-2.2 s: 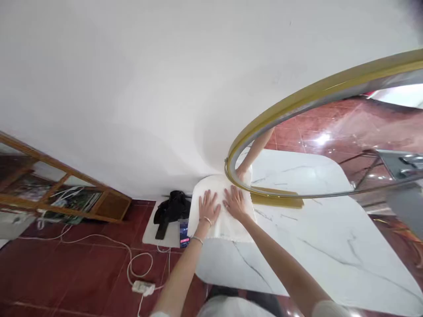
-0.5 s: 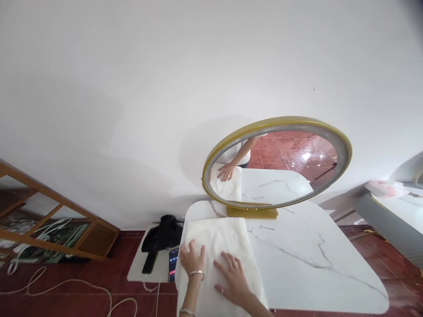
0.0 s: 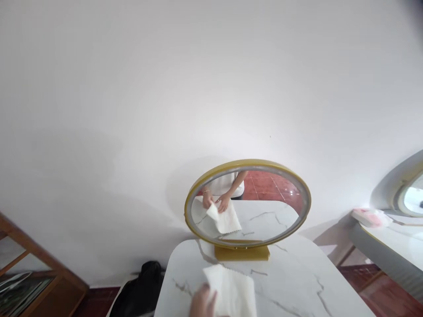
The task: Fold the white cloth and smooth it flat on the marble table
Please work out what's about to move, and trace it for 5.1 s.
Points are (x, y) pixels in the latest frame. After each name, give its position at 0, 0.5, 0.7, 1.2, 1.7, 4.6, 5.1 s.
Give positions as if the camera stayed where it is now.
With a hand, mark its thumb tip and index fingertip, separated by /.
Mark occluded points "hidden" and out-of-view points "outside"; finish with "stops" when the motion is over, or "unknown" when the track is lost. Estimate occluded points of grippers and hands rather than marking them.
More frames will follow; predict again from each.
white cloth: (231, 292) (266, 244) (241, 206) (263, 192) (260, 196) hidden (243, 220)
left hand: (212, 285)/(212, 287) (230, 213)/(229, 216) (204, 159)/(203, 166) (266, 172)/(266, 157) (269, 164)/(269, 162) unknown

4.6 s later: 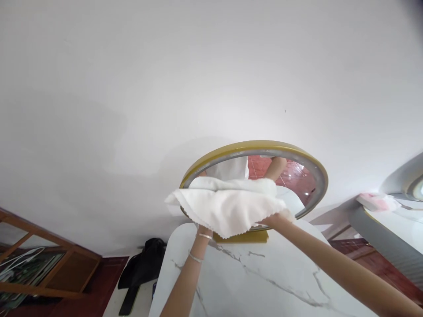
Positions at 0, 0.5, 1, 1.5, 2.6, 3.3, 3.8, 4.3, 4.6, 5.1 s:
white cloth: hidden (243, 210) (237, 215) (282, 171) (266, 242) (311, 312) (335, 295) outside outside (317, 297)

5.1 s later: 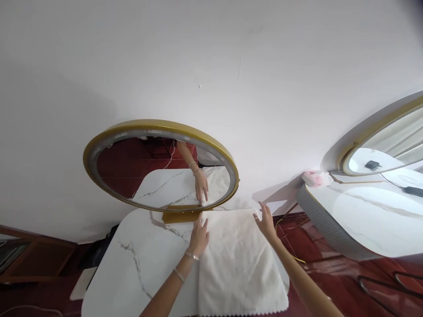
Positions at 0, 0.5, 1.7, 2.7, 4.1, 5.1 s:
white cloth: (239, 262) (239, 241) (238, 223) (242, 231) (176, 247) (186, 265)
left hand: (206, 231)/(210, 221) (225, 214)/(219, 205) (227, 209)/(223, 201) (232, 237)/(229, 223) (165, 251)/(167, 238) (178, 254)/(179, 239)
right hand: (254, 215)/(254, 207) (235, 213)/(236, 203) (243, 204)/(244, 199) (250, 232)/(253, 217) (187, 244)/(191, 232) (200, 247)/(205, 234)

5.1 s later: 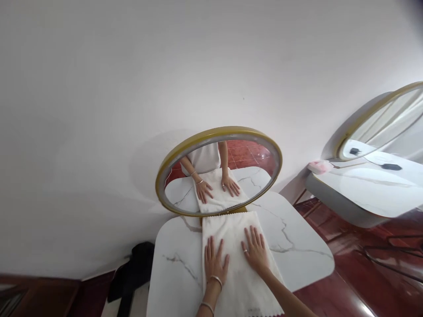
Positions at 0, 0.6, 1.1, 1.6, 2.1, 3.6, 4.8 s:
white cloth: (237, 262) (198, 282) (189, 255) (190, 252) (189, 261) (247, 266) (237, 248)
left hand: (224, 255)/(222, 240) (184, 264)/(182, 254) (183, 232)/(180, 222) (185, 242)/(180, 230) (186, 255)/(179, 240) (240, 262)/(233, 244) (225, 260)/(226, 250)
right hand: (243, 243)/(247, 229) (205, 256)/(199, 242) (187, 231)/(188, 219) (190, 232)/(191, 221) (190, 242)/(188, 227) (245, 274)/(241, 256) (237, 275)/(235, 260)

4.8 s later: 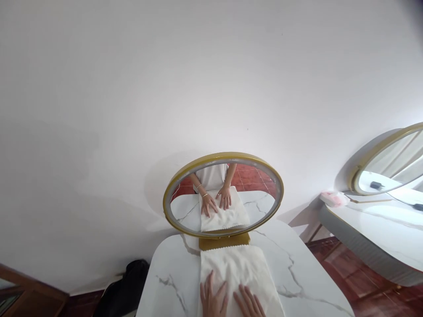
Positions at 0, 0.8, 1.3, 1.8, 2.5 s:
white cloth: (237, 282) (280, 262) (227, 185) (242, 190) (202, 195)
left hand: (222, 295)/(225, 282) (258, 263)/(278, 248) (198, 156)/(202, 149) (258, 164)/(258, 158) (181, 181)/(178, 168)
right hand: outside/(233, 296) (250, 263)/(255, 233) (236, 160)/(238, 152) (278, 177)/(275, 171) (202, 198)/(191, 193)

